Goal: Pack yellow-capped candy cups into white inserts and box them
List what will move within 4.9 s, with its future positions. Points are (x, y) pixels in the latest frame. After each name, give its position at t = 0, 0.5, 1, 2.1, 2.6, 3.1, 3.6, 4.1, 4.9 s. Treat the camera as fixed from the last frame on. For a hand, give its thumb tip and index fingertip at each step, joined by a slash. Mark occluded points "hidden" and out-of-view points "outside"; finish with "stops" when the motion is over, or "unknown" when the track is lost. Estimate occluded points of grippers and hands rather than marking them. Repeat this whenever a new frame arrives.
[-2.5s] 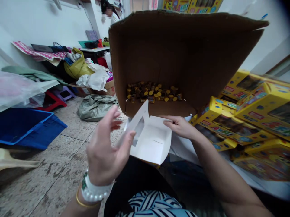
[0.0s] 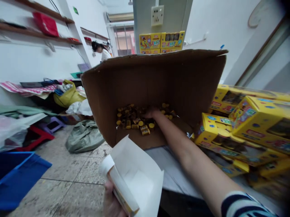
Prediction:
white and yellow windowed candy box: (134, 178) (134, 192) (134, 210) outside outside outside outside outside outside
yellow-capped candy cup: hidden hidden hidden (153, 156) (152, 171) (136, 210) (142, 210) outside outside
yellow-capped candy cup: hidden hidden hidden (169, 152) (162, 161) (153, 174) (140, 193) (139, 212) (117, 216)
yellow-capped candy cup: hidden hidden hidden (179, 151) (179, 151) (179, 151) (179, 151) (179, 151) (170, 160)

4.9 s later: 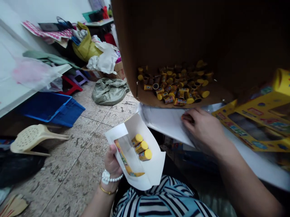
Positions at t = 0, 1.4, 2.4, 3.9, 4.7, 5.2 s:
white and yellow windowed candy box: (135, 152) (121, 140) (128, 146) (133, 154) (131, 148) (131, 144)
yellow-capped candy cup: (145, 155) hidden (137, 152) hidden (144, 151) (142, 153)
yellow-capped candy cup: (141, 147) hidden (134, 143) hidden hidden (138, 144)
yellow-capped candy cup: (137, 140) hidden (128, 138) hidden hidden (135, 136)
yellow-capped candy cup: (188, 119) hidden (128, 128) hidden hidden (132, 127)
yellow-capped candy cup: hidden hidden (178, 98) hidden (141, 159) (135, 159)
left hand: (112, 142)/(125, 132) (110, 141)/(122, 131) (103, 140)/(117, 131) (124, 158)/(129, 143) (115, 151)/(120, 137) (109, 141)/(124, 125)
right hand: (186, 119)/(186, 117) (165, 100)/(161, 93) (177, 103)/(177, 96) (138, 164)/(129, 136) (150, 145)/(144, 139) (174, 103)/(174, 97)

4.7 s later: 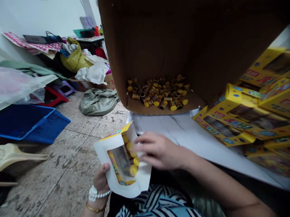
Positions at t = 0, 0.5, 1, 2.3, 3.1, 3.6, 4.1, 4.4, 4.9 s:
white and yellow windowed candy box: (122, 160) (123, 155) (127, 161) (127, 157) (130, 161) (129, 157) (122, 155) (117, 155) (124, 152)
yellow-capped candy cup: (135, 162) (134, 163) (141, 164) (140, 162) (142, 163) (139, 161) (134, 161) (131, 161) (136, 156)
yellow-capped candy cup: hidden (130, 153) (138, 155) (137, 153) (139, 154) (136, 152) (130, 152) (127, 152) (133, 147)
yellow-capped candy cup: hidden (126, 145) (134, 145) (133, 145) (133, 145) (133, 145) (126, 144) (122, 144) (129, 140)
yellow-capped candy cup: hidden (124, 137) (131, 137) (129, 137) (129, 137) (129, 137) (123, 137) (119, 137) (126, 133)
yellow-capped candy cup: hidden (121, 129) (128, 129) (126, 129) (126, 129) (126, 130) (119, 130) (115, 131) (122, 127)
yellow-capped candy cup: (133, 171) (127, 171) (135, 172) (134, 170) (138, 171) (134, 169) (128, 169) (124, 168) (131, 164)
yellow-capped candy cup: hidden (161, 111) (131, 156) (131, 160) (134, 160) (130, 159) (124, 159) (119, 159) (127, 154)
yellow-capped candy cup: hidden hidden hidden (127, 150) (127, 150) (127, 149) (119, 150) (115, 150) (123, 146)
yellow-capped candy cup: hidden hidden hidden (174, 103) (133, 138) (124, 141) (116, 142) (111, 142) (119, 138)
yellow-capped candy cup: hidden hidden hidden hidden hidden (172, 102) (139, 119) (108, 134) (116, 130)
yellow-capped candy cup: hidden hidden hidden hidden hidden hidden (154, 105) (154, 105) (157, 110)
left hand: (106, 165)/(111, 149) (100, 154)/(115, 136) (106, 156)/(118, 146) (105, 157)/(121, 143) (111, 158)/(119, 149) (107, 155)/(121, 146) unknown
right hand: (141, 153)/(135, 148) (161, 113)/(160, 108) (141, 146)/(140, 137) (172, 105)/(173, 102) (131, 139)/(132, 133) (171, 102)/(170, 97) (123, 140)/(118, 140) (150, 109)/(147, 106) (155, 110)/(154, 107)

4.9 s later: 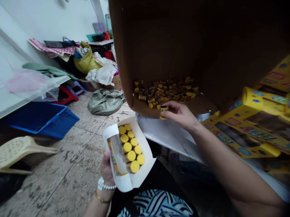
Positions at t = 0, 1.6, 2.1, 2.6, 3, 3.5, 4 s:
white and yellow windowed candy box: (128, 153) (126, 152) (129, 156) (127, 156) (128, 145) (131, 150) (134, 149)
yellow-capped candy cup: (140, 159) (137, 157) (139, 160) (139, 159) (139, 151) (142, 157) (146, 154)
yellow-capped candy cup: (138, 149) (133, 148) (136, 150) (135, 149) (136, 143) (139, 148) (142, 144)
yellow-capped candy cup: (134, 142) (130, 141) (132, 142) (131, 142) (131, 136) (134, 140) (139, 136)
yellow-capped candy cup: (135, 166) (131, 165) (132, 168) (133, 168) (134, 157) (136, 165) (140, 161)
yellow-capped candy cup: (131, 156) (127, 155) (128, 157) (129, 157) (130, 149) (132, 154) (136, 151)
yellow-capped candy cup: (127, 147) (124, 146) (125, 148) (124, 148) (126, 141) (128, 146) (132, 142)
yellow-capped candy cup: (164, 112) (122, 172) (121, 176) (124, 177) (127, 163) (128, 172) (133, 169)
yellow-capped candy cup: hidden (136, 130) (121, 163) (122, 164) (125, 154) (125, 160) (129, 157)
yellow-capped candy cup: hidden hidden hidden hidden (155, 107) (139, 123) (125, 147)
left hand: (108, 152)/(121, 142) (105, 154)/(118, 143) (107, 152)/(121, 143) (106, 156)/(119, 145) (110, 148)/(121, 139) (110, 148)/(126, 138) (113, 149)/(126, 140)
right hand: (161, 113)/(160, 109) (140, 134)/(133, 122) (138, 146)/(130, 141) (142, 123)/(139, 121) (155, 110)/(153, 105) (140, 126)/(134, 122) (137, 124)/(134, 123)

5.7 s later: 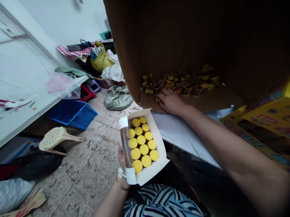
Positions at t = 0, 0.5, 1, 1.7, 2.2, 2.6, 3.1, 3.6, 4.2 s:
white and yellow windowed candy box: hidden hidden hidden (138, 136) (129, 137) (125, 140) (122, 138) (124, 134) (126, 139)
yellow-capped candy cup: hidden hidden hidden (151, 143) (143, 144) (138, 141) hidden hidden hidden
yellow-capped candy cup: hidden hidden hidden (147, 133) (139, 135) hidden hidden hidden hidden
yellow-capped candy cup: hidden hidden hidden (142, 126) (134, 127) hidden hidden hidden hidden
yellow-capped candy cup: hidden hidden hidden (137, 119) (130, 120) hidden hidden hidden hidden
yellow-capped candy cup: hidden hidden hidden (133, 111) (127, 113) hidden hidden hidden hidden
yellow-capped candy cup: hidden hidden hidden (144, 150) (135, 151) (134, 150) (132, 148) (137, 144) (136, 149)
yellow-capped candy cup: hidden hidden hidden (140, 139) (131, 141) (128, 141) (127, 139) (130, 136) hidden
yellow-capped candy cup: hidden hidden hidden (135, 130) (127, 132) (122, 133) hidden hidden hidden
yellow-capped candy cup: hidden hidden hidden (131, 123) (123, 124) (116, 125) hidden hidden hidden
yellow-capped candy cup: hidden hidden hidden (127, 114) (120, 116) (110, 117) hidden hidden hidden
yellow-capped candy cup: hidden hidden hidden (136, 156) (126, 157) (128, 159) hidden hidden hidden
yellow-capped candy cup: hidden hidden hidden (132, 144) (123, 146) (123, 149) (122, 146) (126, 142) (126, 147)
yellow-capped candy cup: hidden hidden hidden (127, 134) (118, 136) (116, 140) (116, 138) (119, 134) (119, 139)
yellow-capped candy cup: hidden hidden hidden (123, 125) (115, 127) (109, 131) hidden hidden hidden
yellow-capped candy cup: (159, 99) (140, 122) (131, 120) (121, 117) (113, 118) hidden hidden hidden hidden
yellow-capped candy cup: hidden hidden hidden hidden (170, 93) (141, 132) (140, 137) (144, 135) (144, 139)
yellow-capped candy cup: hidden hidden hidden hidden hidden hidden (180, 95) (138, 125) (138, 132)
right hand: (161, 102)/(155, 97) (143, 127)/(141, 117) (131, 131)/(129, 129) (172, 91)/(172, 91) (169, 96)/(169, 92) (143, 139)/(138, 132) (180, 99)/(182, 97) (142, 127)/(145, 125) (165, 92)/(163, 91)

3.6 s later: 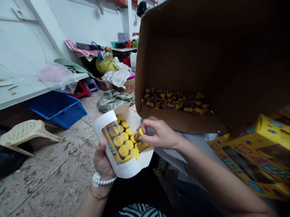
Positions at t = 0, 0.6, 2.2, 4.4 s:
white and yellow windowed candy box: (123, 141) (124, 147) (123, 146) (138, 140)
yellow-capped candy cup: (135, 154) (132, 159) (132, 158) (140, 157)
yellow-capped candy cup: (124, 150) (122, 156) (120, 154) (130, 148)
yellow-capped candy cup: (118, 140) (117, 145) (115, 143) (129, 136)
yellow-capped candy cup: (143, 145) (142, 150) (142, 148) (152, 151)
yellow-capped candy cup: (139, 134) (137, 142) (137, 140) (150, 140)
yellow-capped candy cup: hidden (163, 105) (133, 131) (147, 131)
yellow-capped candy cup: hidden hidden (173, 108) (145, 122)
left hand: (103, 141)/(111, 128) (104, 144)/(113, 135) (101, 144)/(108, 137) (118, 130)/(138, 127)
right hand: (142, 138)/(146, 136) (164, 108)/(163, 106) (166, 109)/(173, 109) (170, 115)/(170, 112)

